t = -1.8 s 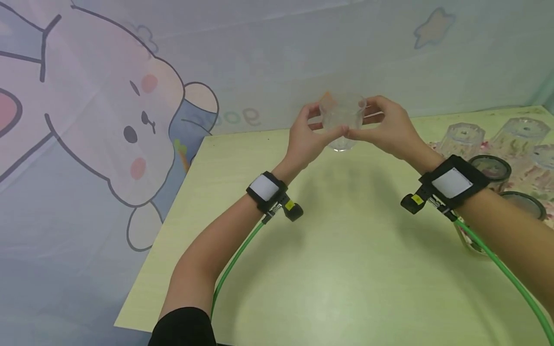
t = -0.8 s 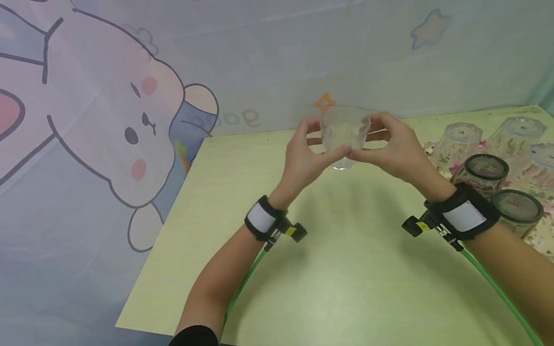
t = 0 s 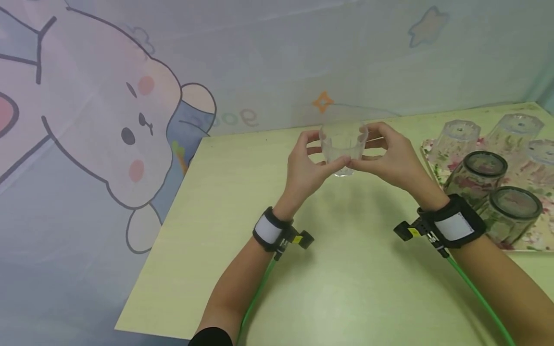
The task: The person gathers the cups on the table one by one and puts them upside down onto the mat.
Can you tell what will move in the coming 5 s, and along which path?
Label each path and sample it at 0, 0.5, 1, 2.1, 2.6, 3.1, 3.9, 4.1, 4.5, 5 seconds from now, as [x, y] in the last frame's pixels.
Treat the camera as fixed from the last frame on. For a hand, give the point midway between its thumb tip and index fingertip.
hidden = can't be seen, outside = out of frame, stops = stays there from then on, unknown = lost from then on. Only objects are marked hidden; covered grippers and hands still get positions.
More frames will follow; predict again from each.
clear faceted glass cup: [343, 145] [341, 143] [341, 143] [330, 132] [334, 133] [330, 137] [329, 140] stops
left hand: [338, 148] [337, 146] [337, 145] [319, 136] [320, 138] [322, 143] [323, 145] stops

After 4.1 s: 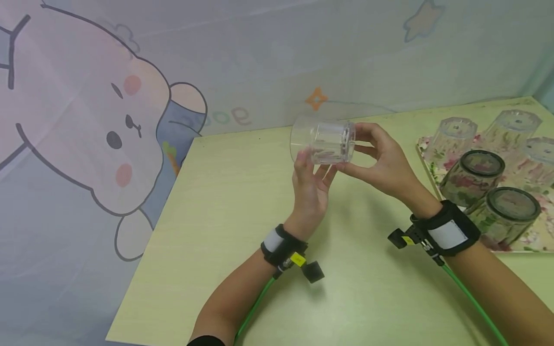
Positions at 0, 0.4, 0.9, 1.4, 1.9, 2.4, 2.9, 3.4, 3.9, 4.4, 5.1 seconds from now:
clear faceted glass cup: [323, 140] [323, 142] [325, 144] [328, 149] [336, 148] [344, 140] [346, 141] [345, 145] [344, 155] [341, 167] [340, 173]
left hand: [316, 147] [318, 147] [319, 148] [323, 152] [332, 156] [333, 148] [323, 142] [319, 141] [326, 151] [335, 165] [342, 175]
right hand: [345, 149] [347, 149] [348, 149] [351, 148] [357, 146] [365, 139] [367, 139] [366, 141] [360, 148] [351, 159] [347, 166]

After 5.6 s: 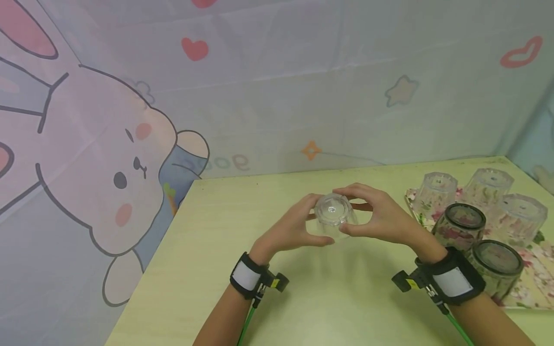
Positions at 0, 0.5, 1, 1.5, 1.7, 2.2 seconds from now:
clear faceted glass cup: [333, 215] [333, 205] [331, 196] [344, 197] [352, 195] [384, 198]
left hand: [335, 217] [334, 208] [333, 201] [340, 191] [346, 190] [374, 195]
right hand: [340, 206] [343, 194] [346, 190] [355, 192] [361, 191] [394, 194]

